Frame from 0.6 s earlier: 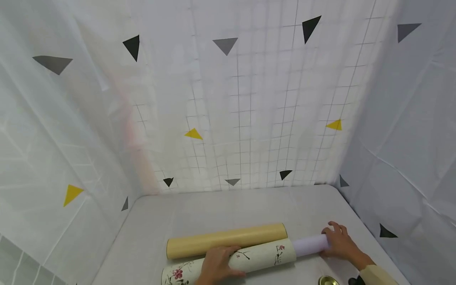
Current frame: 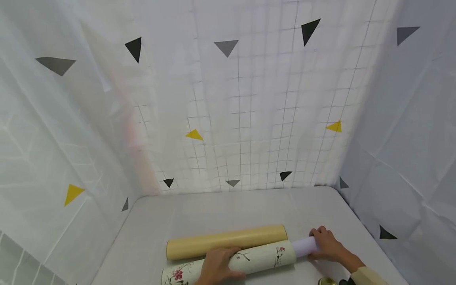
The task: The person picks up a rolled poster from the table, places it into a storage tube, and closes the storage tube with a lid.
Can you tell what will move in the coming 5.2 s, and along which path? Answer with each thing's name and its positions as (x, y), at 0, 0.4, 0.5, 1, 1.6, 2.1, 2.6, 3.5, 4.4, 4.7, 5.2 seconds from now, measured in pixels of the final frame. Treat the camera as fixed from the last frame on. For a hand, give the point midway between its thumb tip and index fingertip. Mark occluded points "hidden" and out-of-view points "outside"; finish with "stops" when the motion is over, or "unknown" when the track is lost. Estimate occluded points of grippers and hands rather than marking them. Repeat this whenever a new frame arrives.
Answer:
right hand: (314, 247) (309, 250) (307, 249) (299, 249) (296, 249) (296, 247) (294, 248) (296, 251) (323, 266) (323, 268) (321, 273)

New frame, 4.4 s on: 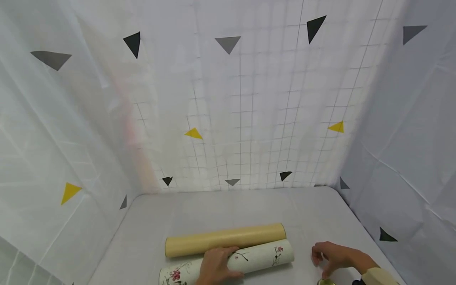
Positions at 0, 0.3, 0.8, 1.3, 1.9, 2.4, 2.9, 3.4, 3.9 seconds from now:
round gold lid: (326, 283) (326, 283) (325, 281) (311, 274) (303, 264) (300, 256) (304, 250) (305, 247) (300, 240)
right hand: (323, 269) (323, 270) (321, 276) (313, 266) (302, 257) (300, 260) (304, 252) (303, 248) (297, 235)

